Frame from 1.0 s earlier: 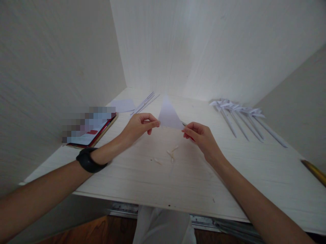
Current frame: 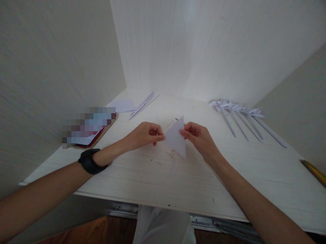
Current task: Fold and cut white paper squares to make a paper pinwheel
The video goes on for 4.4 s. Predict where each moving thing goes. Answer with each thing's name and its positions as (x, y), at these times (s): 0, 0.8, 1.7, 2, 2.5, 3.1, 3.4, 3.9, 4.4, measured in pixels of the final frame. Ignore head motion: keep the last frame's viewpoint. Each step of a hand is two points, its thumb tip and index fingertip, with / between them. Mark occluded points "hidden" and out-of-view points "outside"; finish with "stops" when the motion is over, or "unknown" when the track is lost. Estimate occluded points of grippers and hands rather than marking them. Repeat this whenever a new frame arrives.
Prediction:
white paper square: (177, 137) (179, 144) (176, 130) (174, 129) (173, 124) (170, 122) (170, 121) (172, 122) (172, 119)
left hand: (165, 138)/(161, 140) (168, 143)/(162, 144) (165, 133)/(161, 135) (164, 131)/(160, 133) (163, 127)/(159, 130) (162, 126)/(158, 129) (161, 125)/(158, 129) (162, 126)/(159, 129) (162, 122)/(161, 122)

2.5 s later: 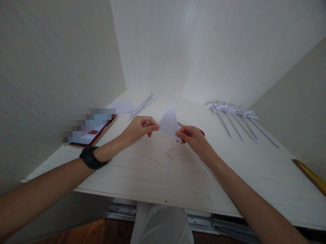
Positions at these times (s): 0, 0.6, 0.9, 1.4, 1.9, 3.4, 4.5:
white paper square: (170, 125) (167, 122) (168, 122) (169, 122) (169, 119) (157, 136) (162, 137)
left hand: (160, 127)/(156, 130) (159, 126)/(156, 129) (159, 125)/(156, 129) (160, 127)/(157, 129) (159, 122)/(158, 122) (163, 132)/(161, 131) (164, 137)/(163, 132)
right hand: (174, 133)/(179, 138) (176, 132)/(178, 137) (176, 133)/(178, 136) (178, 133)/(181, 136) (175, 131)/(178, 132) (172, 140)/(170, 146) (171, 140)/(166, 137)

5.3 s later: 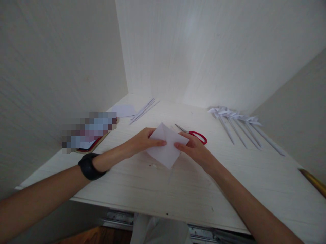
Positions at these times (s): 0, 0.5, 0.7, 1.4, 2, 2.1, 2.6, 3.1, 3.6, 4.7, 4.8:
white paper square: (168, 145) (171, 142) (172, 140) (172, 144) (171, 147) (170, 148) (170, 153) (167, 139) (166, 137) (169, 134) (169, 134)
left hand: (169, 143)/(168, 140) (168, 141)/(171, 134) (166, 142)/(172, 132) (164, 144)/(171, 136) (167, 137)/(173, 139) (168, 138)/(172, 141) (168, 148)/(165, 143) (165, 136)/(162, 131) (164, 135)/(160, 129) (167, 133)/(162, 131) (166, 133)/(162, 131)
right hand: (173, 145)/(173, 142) (178, 138)/(179, 136) (181, 136)/(180, 134) (183, 137)/(179, 132) (185, 140)/(178, 137) (185, 141)/(177, 138) (183, 143)/(172, 141) (178, 135)/(176, 140) (172, 145)/(173, 149) (177, 137)/(178, 141) (178, 136)/(178, 140)

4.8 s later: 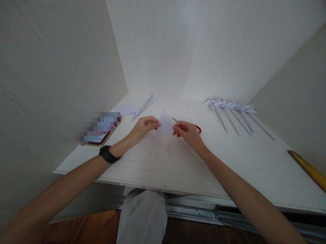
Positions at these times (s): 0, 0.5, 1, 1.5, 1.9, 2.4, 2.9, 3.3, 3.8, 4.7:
right hand: (173, 127)/(174, 131) (171, 128)/(172, 131) (171, 128)/(173, 130) (170, 129)/(172, 131) (168, 132)/(171, 134) (172, 125)/(170, 132) (169, 131)/(170, 135) stops

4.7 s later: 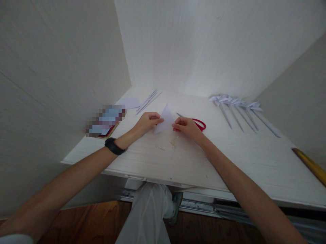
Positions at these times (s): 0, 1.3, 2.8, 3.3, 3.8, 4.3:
white paper square: (165, 121) (163, 123) (165, 127) (165, 128) (165, 129) (165, 130)
left hand: (165, 120)/(163, 121) (163, 117)/(160, 115) (164, 119)/(162, 118) (164, 121)/(163, 119) (164, 119)/(165, 114) (165, 121)/(164, 120)

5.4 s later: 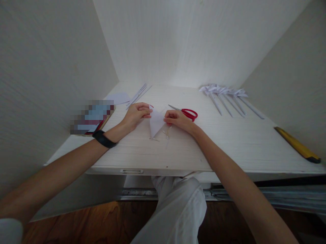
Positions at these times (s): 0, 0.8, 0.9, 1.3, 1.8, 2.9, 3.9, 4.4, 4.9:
left hand: (155, 112)/(152, 110) (152, 107)/(151, 108) stops

